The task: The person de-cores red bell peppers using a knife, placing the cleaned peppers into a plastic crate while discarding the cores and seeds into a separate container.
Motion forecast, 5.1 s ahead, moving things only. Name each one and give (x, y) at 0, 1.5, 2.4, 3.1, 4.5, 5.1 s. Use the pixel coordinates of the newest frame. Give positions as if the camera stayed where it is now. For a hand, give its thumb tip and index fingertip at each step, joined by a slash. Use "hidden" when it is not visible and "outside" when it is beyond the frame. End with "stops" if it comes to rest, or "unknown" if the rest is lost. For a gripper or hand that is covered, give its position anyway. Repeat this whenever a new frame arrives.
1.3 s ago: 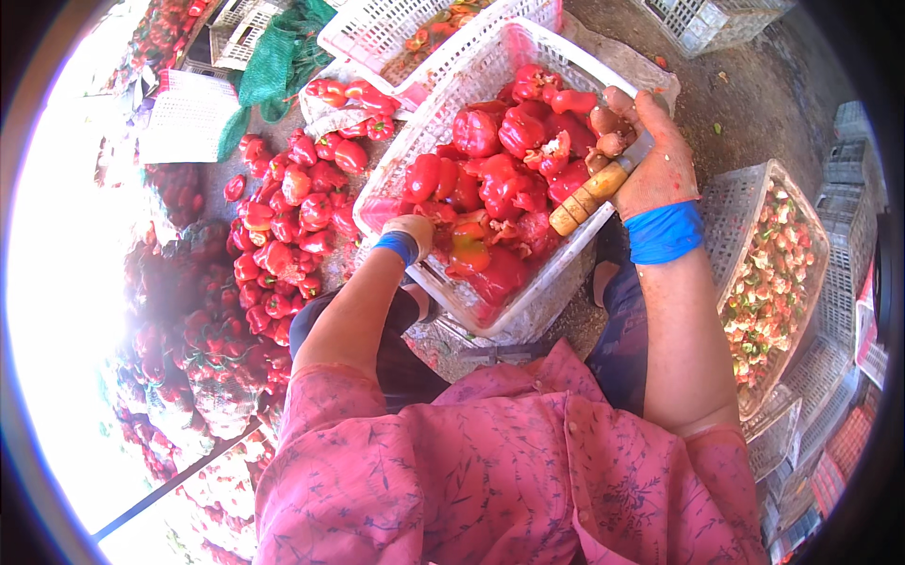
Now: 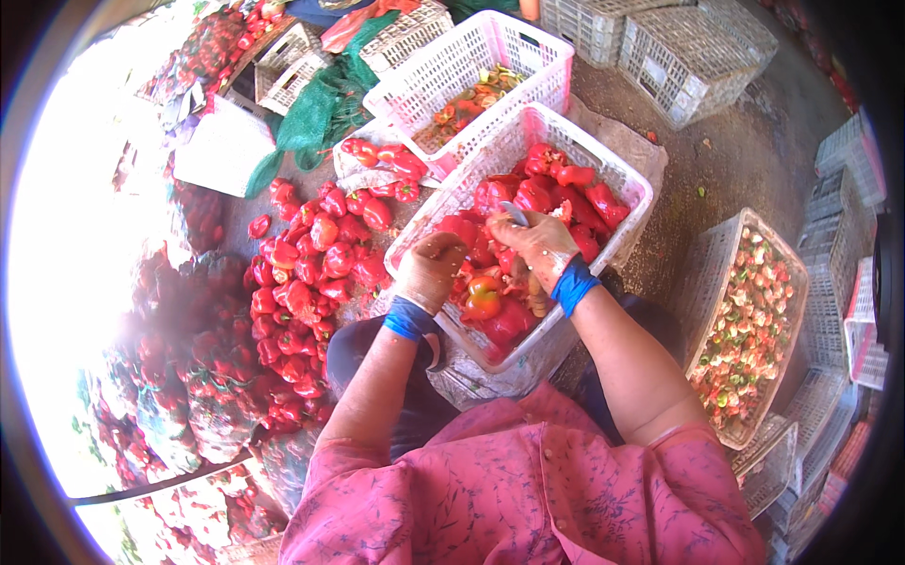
curved knife with wooden handle: (527, 254) (526, 227) (503, 236) (438, 209) (528, 191) (547, 213)
red bell pepper with long green stem: hidden hidden (408, 317) (404, 200) (492, 199) (465, 202)
left hand: (462, 255)/(463, 252) (376, 273)/(373, 269) (400, 309)/(383, 312) (407, 213)/(368, 189) (473, 211)/(477, 182) (439, 188)/(470, 185)
right hand: (496, 226)/(492, 231) (524, 198)/(512, 207) (495, 217)/(490, 229) (432, 223)/(437, 235) (497, 192)/(495, 193) (532, 155)/(531, 168)

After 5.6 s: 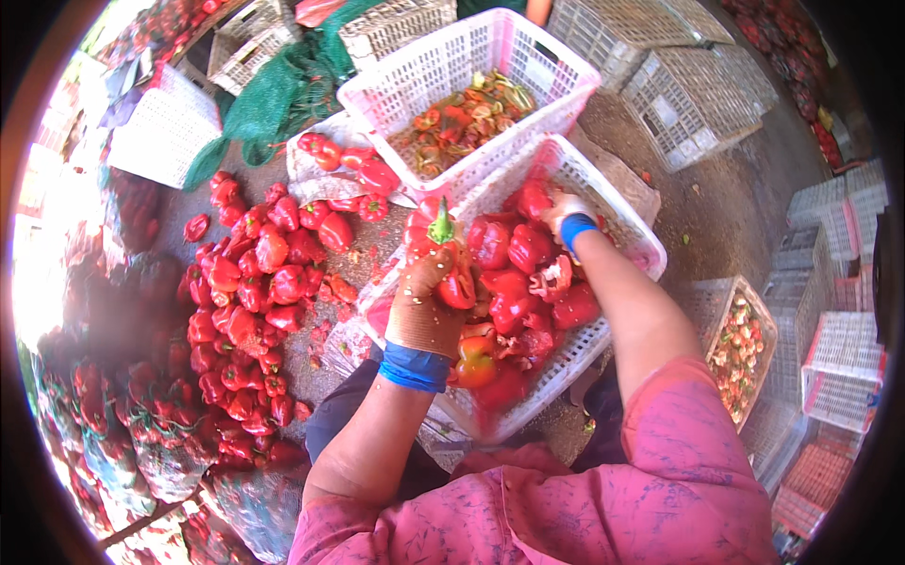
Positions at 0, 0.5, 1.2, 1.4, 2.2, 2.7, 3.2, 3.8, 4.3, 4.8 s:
curved knife with wooden handle: (540, 278) (495, 268) (699, 355) (737, 391) hidden hidden hidden (544, 314) (406, 301) (403, 305)
red bell pepper with long green stem: (441, 258) (456, 256) (454, 283) (441, 282) (441, 282) (441, 282) hidden hidden hidden hidden
orange-red bell pepper: (224, 321) (224, 321) (224, 321) (224, 321) (224, 321) (224, 321) (224, 321) (225, 321) (286, 303) (339, 297)
left hand: (440, 259)/(464, 255) (466, 312)/(449, 255) (481, 331)/(458, 289) (488, 362)/(483, 327) (488, 413)/(500, 387) (503, 395)/(521, 353) (440, 327)/(409, 274) (256, 324)/(247, 313) (297, 315)/(282, 296) (370, 310)/(331, 272)
right hand: (544, 207)/(552, 184) (449, 275)/(462, 272) (726, 297)/(709, 284) (753, 370)/(740, 375) (729, 382)/(721, 387) (722, 336)/(718, 333) (706, 237)/(694, 240) (535, 265)/(530, 271) (398, 307)/(398, 305) (395, 324)/(422, 329)

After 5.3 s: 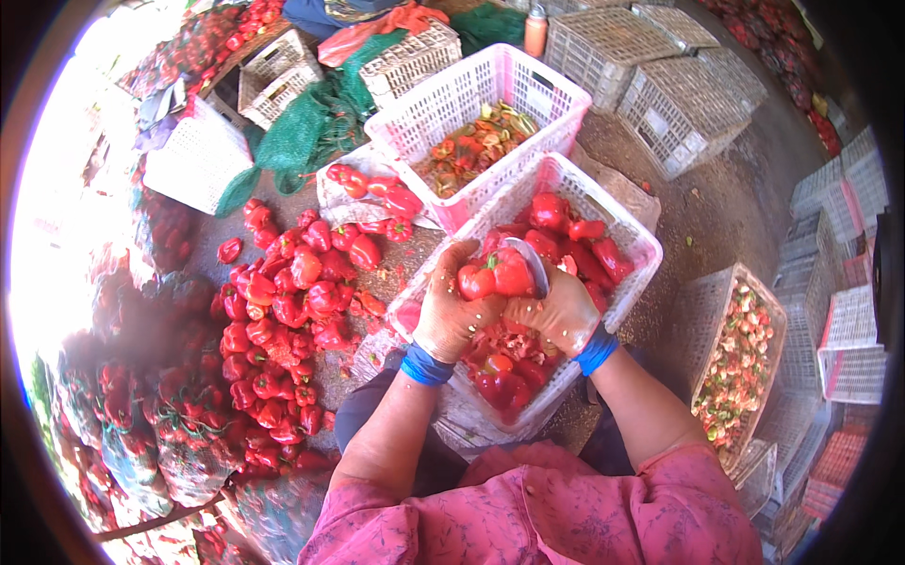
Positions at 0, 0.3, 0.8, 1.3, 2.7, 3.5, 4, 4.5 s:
curved knife with wooden handle: (539, 280) (556, 270) (553, 286) (567, 286) (521, 289) (518, 307) (571, 285) (556, 282)
orange-red bell pepper: (496, 275) (521, 263) (508, 286) (523, 288) (486, 282) (497, 329) hidden hidden
left hand: (497, 297)/(477, 254) (523, 300)/(516, 262) (508, 333)/(513, 280) (490, 327)/(516, 283) (482, 261)/(494, 276) (695, 308)/(692, 288) (370, 220)/(357, 235) (374, 257)/(354, 261)
right hand: (502, 306)/(508, 251) (522, 296)/(519, 259) (527, 325)/(512, 294) (559, 318)/(517, 287) (500, 302)/(496, 257) (499, 322)/(505, 303) (561, 266)/(556, 280) (543, 262)/(542, 280)

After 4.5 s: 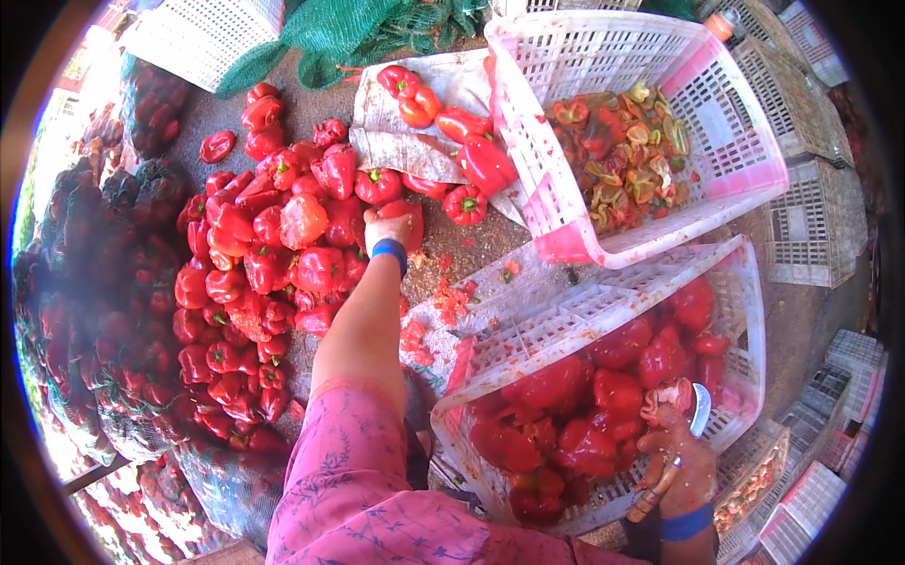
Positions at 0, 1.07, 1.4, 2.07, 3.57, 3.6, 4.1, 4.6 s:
curved knife with wooden handle: (679, 449) outside (643, 546) (688, 479) (699, 420) (696, 427) (671, 503) (741, 465)
large red bell pepper: (402, 222) outside (715, 549) (681, 527) (648, 500) (648, 504) (657, 539) (697, 528)
left hand: (417, 218)/(388, 210) outside/(730, 529) (658, 546)/(713, 447) (648, 515)/(671, 464) (574, 469)/(599, 424) (575, 475)/(600, 418) (603, 526)/(636, 464) (644, 499)/(655, 468)
right hand: (681, 417)/(660, 425) (605, 554)/(593, 553) (616, 530)/(622, 496) (651, 507)/(691, 458) (689, 424)/(680, 415) (686, 427)/(674, 424) (697, 482)/(672, 451) (742, 463)/(716, 465)

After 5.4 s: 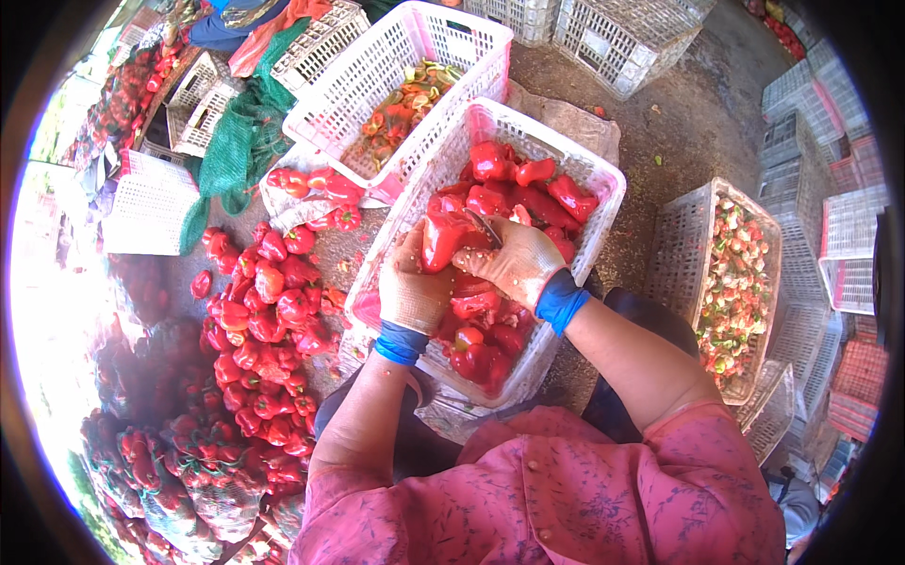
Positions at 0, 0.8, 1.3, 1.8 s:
curved knife with wooden handle: (489, 234) (486, 245) (508, 228) (562, 209)
large red bell pepper: (452, 240) (448, 229) (452, 244) (497, 276)
left hand: (447, 256)/(437, 221) (457, 252)/(441, 216) (454, 262)/(443, 233) (489, 291)/(487, 250)
right hand: (487, 224)/(467, 225) (476, 266)/(478, 229) (479, 246)/(484, 217) (529, 200)/(538, 202)

